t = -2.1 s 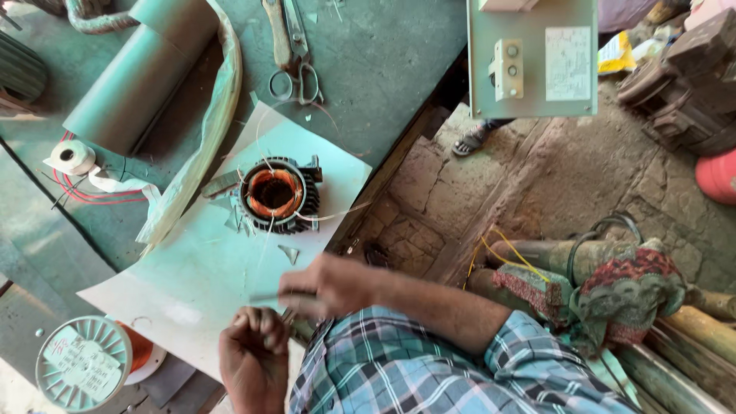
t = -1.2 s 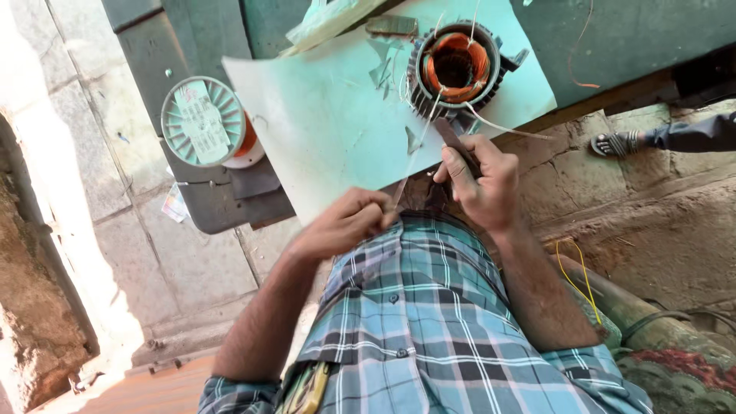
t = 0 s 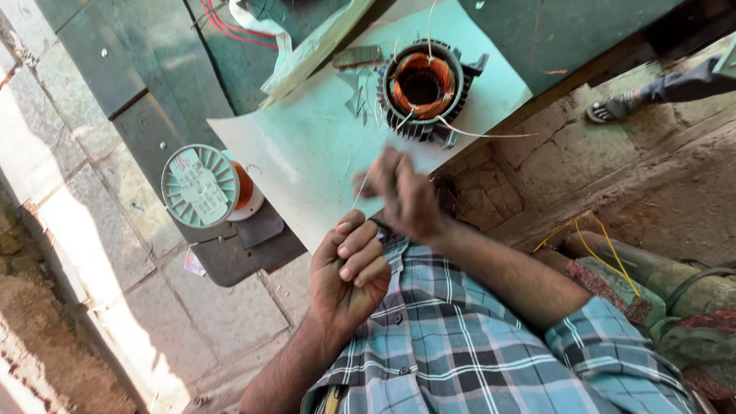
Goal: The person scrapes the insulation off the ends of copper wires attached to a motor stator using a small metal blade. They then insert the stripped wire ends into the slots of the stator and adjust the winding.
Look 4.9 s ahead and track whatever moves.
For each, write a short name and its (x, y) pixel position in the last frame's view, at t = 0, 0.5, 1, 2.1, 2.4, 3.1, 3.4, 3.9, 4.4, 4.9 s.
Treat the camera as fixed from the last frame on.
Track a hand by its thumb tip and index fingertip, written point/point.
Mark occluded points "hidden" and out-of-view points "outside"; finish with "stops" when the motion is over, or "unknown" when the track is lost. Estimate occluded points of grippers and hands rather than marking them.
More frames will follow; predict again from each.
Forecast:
small flat metal blade: (391, 155) (523, 188) (595, 122) (472, 103) (432, 96) (433, 95) (445, 106) (465, 126) (474, 126) (479, 129)
left hand: (348, 224)/(340, 228) (363, 278)/(374, 285) (373, 255)/(386, 251) (333, 65)/(352, 57) (350, 54)/(367, 51) (362, 56)/(372, 50) (372, 111)/(378, 105) (452, 234)/(446, 223) (450, 223)/(445, 216) (451, 227)/(448, 221)
right hand: (379, 172)/(381, 170) (512, 192)/(515, 194) (586, 138)/(585, 142) (451, 55)/(431, 77) (452, 73)/(436, 82) (465, 71)/(441, 82) (469, 52)/(464, 55) (473, 137)/(466, 115) (481, 139)/(476, 122) (481, 140)/(478, 126)

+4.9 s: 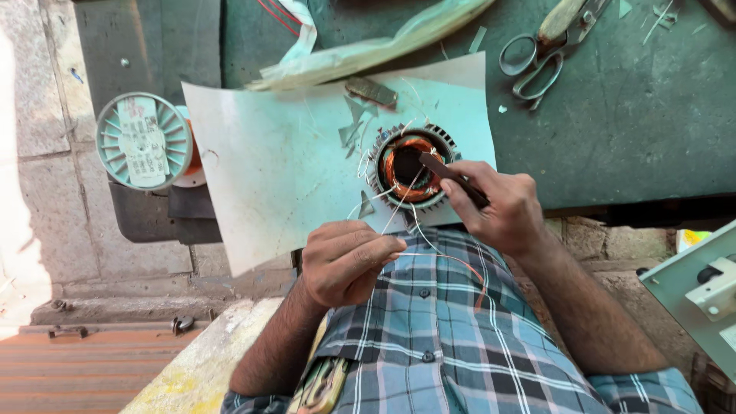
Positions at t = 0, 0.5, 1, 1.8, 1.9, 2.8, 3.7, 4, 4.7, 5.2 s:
motor stator with copper windings and lead wires: (412, 168) (412, 168) (412, 168) (412, 168) (412, 168) (389, 165) (392, 178) (396, 183) (401, 177) (388, 178)
small flat metal blade: (445, 174) (472, 145) (436, 163) (450, 211) (470, 188) hidden hidden hidden (477, 128) (477, 128)
left hand: (395, 247)/(397, 240) (423, 272)/(431, 260) (472, 291)/(457, 277) (466, 294)/(453, 282) (467, 298)/(456, 284) (365, 157)/(376, 136) (378, 169)/(389, 144) (396, 160)/(404, 146) (400, 164)/(397, 148) (374, 179)/(388, 144)
right hand: (443, 184)/(446, 171) (478, 155)/(475, 137) (460, 172)/(451, 159) (479, 210)/(457, 211) (490, 197)/(477, 190) (438, 134)/(424, 126) (449, 150)/(424, 136) (439, 180)/(422, 150) (438, 190)/(419, 148) (471, 173)/(450, 150)

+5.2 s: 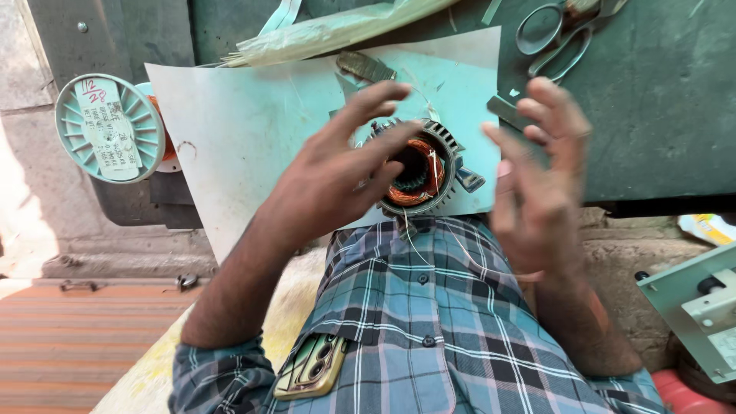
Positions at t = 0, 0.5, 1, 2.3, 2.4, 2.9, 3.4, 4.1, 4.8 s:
motor stator with copper windings and lead wires: (412, 168) (387, 173) (385, 168) (387, 165) (387, 173) (387, 175) (385, 177) (390, 180) (396, 180)
left hand: (394, 166)/(413, 129) (342, 198)/(336, 182) (352, 202)/(337, 183) (368, 224)/(371, 198) (364, 218)/(371, 200) (366, 231)/(368, 211) (373, 212)/(372, 204) (376, 218)/(375, 203) (384, 218)/(375, 198)
right hand: (501, 164)/(480, 136) (450, 171)/(448, 158) (416, 224)/(410, 190) (395, 234)/(385, 198) (397, 229)/(380, 202) (398, 227)/(384, 209) (389, 219)/(395, 208) (402, 218)/(396, 203) (396, 223)/(393, 206)

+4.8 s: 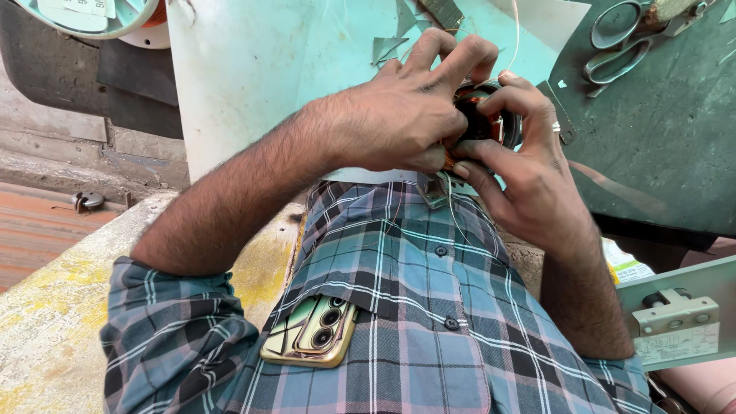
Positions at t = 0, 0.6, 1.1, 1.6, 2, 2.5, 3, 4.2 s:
motor stator with copper windings and lead wires: (477, 124) (475, 126) (468, 124) (449, 136) (451, 131) (448, 140) (445, 134) (453, 122)
left hand: (440, 166)/(435, 141) (443, 166)/(430, 135) (435, 169)/(435, 143) (418, 164)/(406, 143) (448, 165)/(450, 146) (444, 172)/(447, 151) (448, 174)/(447, 150) (403, 117)/(419, 58)
right hand: (454, 174)/(461, 153) (455, 172)/(454, 151) (449, 173)/(451, 148) (486, 179)/(489, 164) (488, 173)/(497, 158) (460, 191)/(484, 155) (464, 185)/(466, 170) (518, 172)/(528, 154)

